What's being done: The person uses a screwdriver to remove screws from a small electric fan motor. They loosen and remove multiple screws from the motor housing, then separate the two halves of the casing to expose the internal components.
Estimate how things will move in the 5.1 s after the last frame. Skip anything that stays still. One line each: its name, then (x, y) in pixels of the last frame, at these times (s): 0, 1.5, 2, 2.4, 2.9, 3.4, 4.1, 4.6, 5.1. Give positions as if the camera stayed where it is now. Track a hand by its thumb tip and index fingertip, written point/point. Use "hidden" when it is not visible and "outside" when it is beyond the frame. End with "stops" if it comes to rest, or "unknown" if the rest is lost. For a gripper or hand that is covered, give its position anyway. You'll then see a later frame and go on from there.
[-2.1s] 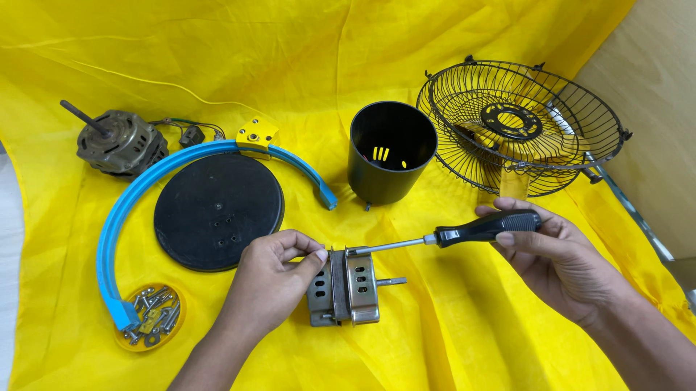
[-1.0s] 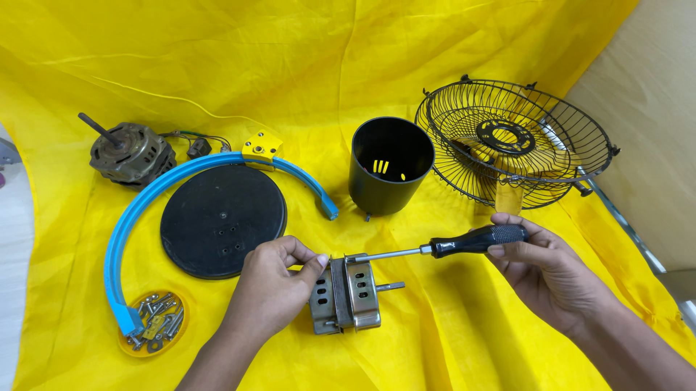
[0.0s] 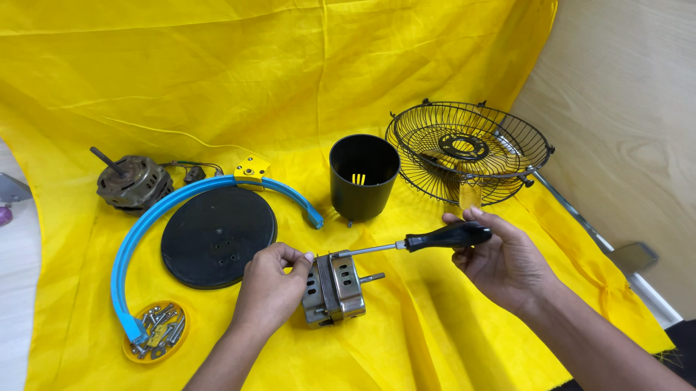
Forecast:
black-handled screwdriver: (424, 240) (425, 231) (439, 237) (444, 241) (445, 239) (470, 221) (449, 292) (436, 287) (440, 281)
silver fan motor: (333, 289) (351, 316) stops
long silver screw: (333, 255) (340, 258) (340, 258) (358, 255) hidden hidden (384, 238) (381, 249) (382, 248)
left hand: (309, 255)/(301, 265) (306, 251)/(301, 260) (320, 251)/(314, 258) (363, 254)/(354, 253) (364, 241)/(358, 241) (357, 222)/(350, 229) (365, 221)/(366, 226) (369, 233)/(373, 240) (374, 250)/(378, 258)
right hand: (478, 213)/(470, 216) (468, 215)/(463, 213) (481, 222)/(479, 224) (489, 228)/(487, 231) (490, 229)/(487, 232) (524, 206)/(514, 208) (398, 240)/(394, 236) (394, 249)/(401, 241) (401, 250)/(405, 230)

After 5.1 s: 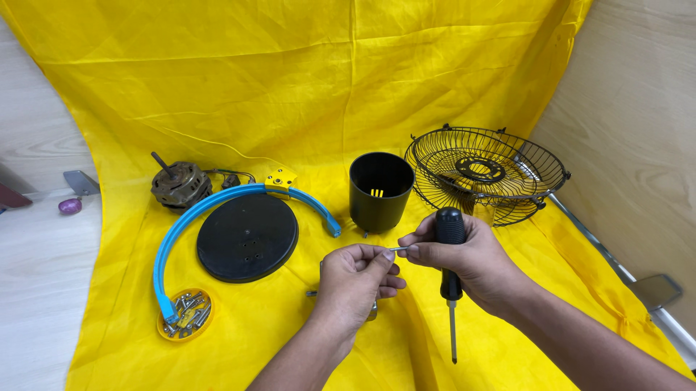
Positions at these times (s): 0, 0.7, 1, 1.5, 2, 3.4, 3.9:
left hand: (390, 252)/(393, 260) (382, 245)/(390, 256) (385, 247)/(385, 250) (387, 249)/(373, 237) (388, 244)/(392, 260) (395, 251)/(395, 255) (405, 267)/(390, 258)
right hand: (415, 252)/(419, 236) (410, 258)/(415, 246) (405, 259)/(412, 249) (404, 255)/(413, 246) (409, 253)/(416, 248) (408, 265)/(416, 260) (405, 264)/(420, 260)

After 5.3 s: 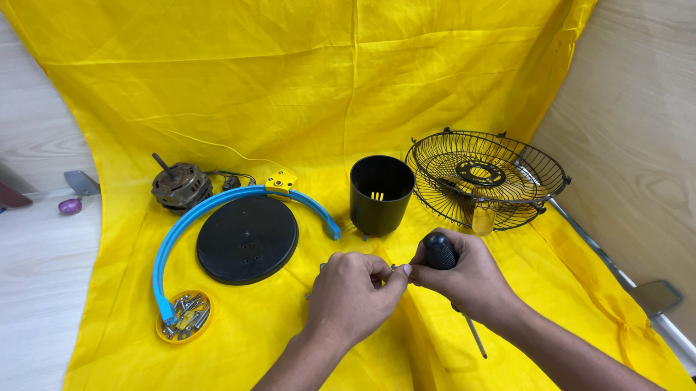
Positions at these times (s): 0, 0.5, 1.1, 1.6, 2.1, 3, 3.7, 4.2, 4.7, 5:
left hand: (405, 273)/(390, 283) (403, 273)/(386, 288) (400, 273)/(386, 263) (394, 274)/(381, 277) (393, 278)/(388, 275) (394, 271)/(384, 276) (395, 278)/(389, 269) (401, 284)/(388, 276) (392, 277)/(388, 275) (401, 281)/(398, 279)

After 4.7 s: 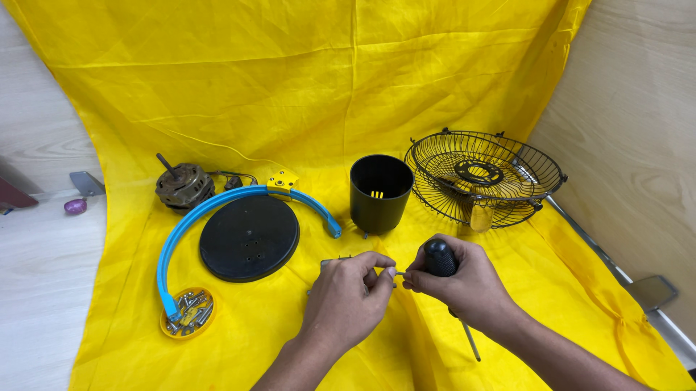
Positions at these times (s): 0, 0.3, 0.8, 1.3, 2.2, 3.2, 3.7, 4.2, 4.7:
black-handled screwdriver: (455, 305) (458, 304) (473, 311) (515, 309) (462, 306) (278, 328) (284, 330) (356, 260) (464, 307)
silver fan motor: (327, 265) (327, 265) (327, 265) (327, 265) (327, 265) (327, 265) (327, 265) (327, 265) (327, 316)
long silver screw: (399, 273) (404, 275) (420, 280) (460, 272) (403, 267) (223, 285) (218, 298) hidden hidden
left hand: (391, 275)/(387, 273) (399, 278)/(396, 277) (417, 288)/(415, 283) (463, 299)/(459, 291) (394, 273)/(398, 274) (216, 292)/(223, 296) (218, 302)/(219, 297) (252, 304)/(255, 301) (342, 330)/(326, 321)
right hand: (407, 275)/(418, 273) (409, 275)/(417, 268) (425, 280)/(435, 274) (470, 266)/(481, 264) (419, 256)/(428, 251) (244, 293)/(244, 275) (252, 294)/(251, 272) (391, 214)/(376, 230) (509, 283)/(496, 296)

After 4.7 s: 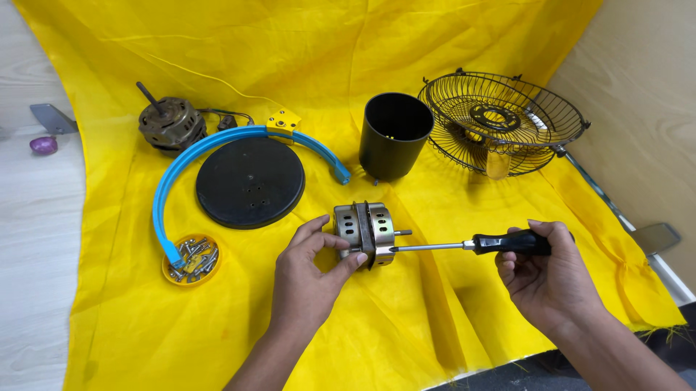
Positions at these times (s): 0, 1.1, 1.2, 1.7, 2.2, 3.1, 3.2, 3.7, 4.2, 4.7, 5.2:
black-handled screwdriver: (484, 243) (464, 248) (465, 247) (462, 242) (461, 250) (460, 252) (460, 255) (462, 250) (457, 247) (454, 243) (459, 238)
silver fan motor: (364, 234) (377, 223) (377, 223) (378, 223) (377, 226) (377, 224) (379, 224) (378, 223) (377, 220) stops
long silver screw: (365, 251) (377, 242) (377, 243) (376, 241) (375, 244) (373, 243) (375, 243) (377, 243) (375, 241) (373, 237) (372, 235)
left hand: (361, 258)/(344, 249) (389, 250)/(348, 250) (388, 250)/(346, 250) (386, 247)/(349, 250) (384, 249)/(351, 212) (375, 251)/(355, 215) (376, 251)/(355, 221) (376, 249)/(355, 242) (374, 246)/(352, 246) stops
right hand: (536, 221)/(520, 233) (509, 232)/(503, 252) (508, 232)/(502, 251) (503, 227)/(498, 240) (509, 241)/(484, 245) (498, 257)/(480, 250) (491, 276)/(477, 253) (505, 260)/(494, 235) (502, 236)/(492, 236) (516, 231)/(493, 229) (508, 251)/(501, 217)

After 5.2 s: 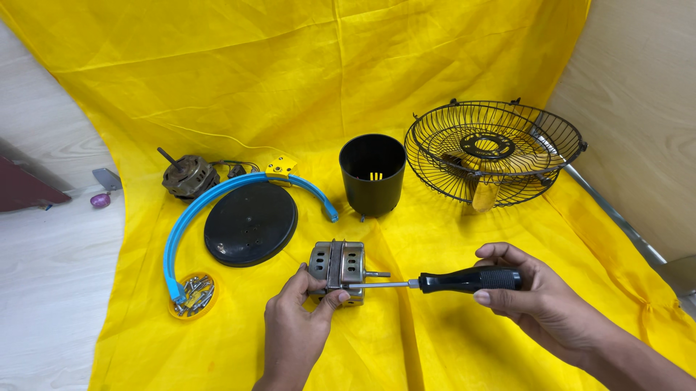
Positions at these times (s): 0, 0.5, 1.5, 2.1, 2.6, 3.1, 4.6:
right hand: (482, 295)/(479, 258) (477, 270)/(473, 275) (483, 274)/(478, 256) (483, 266)/(475, 279) (495, 249)/(473, 264) (486, 275)/(482, 242) (486, 285)/(477, 249)

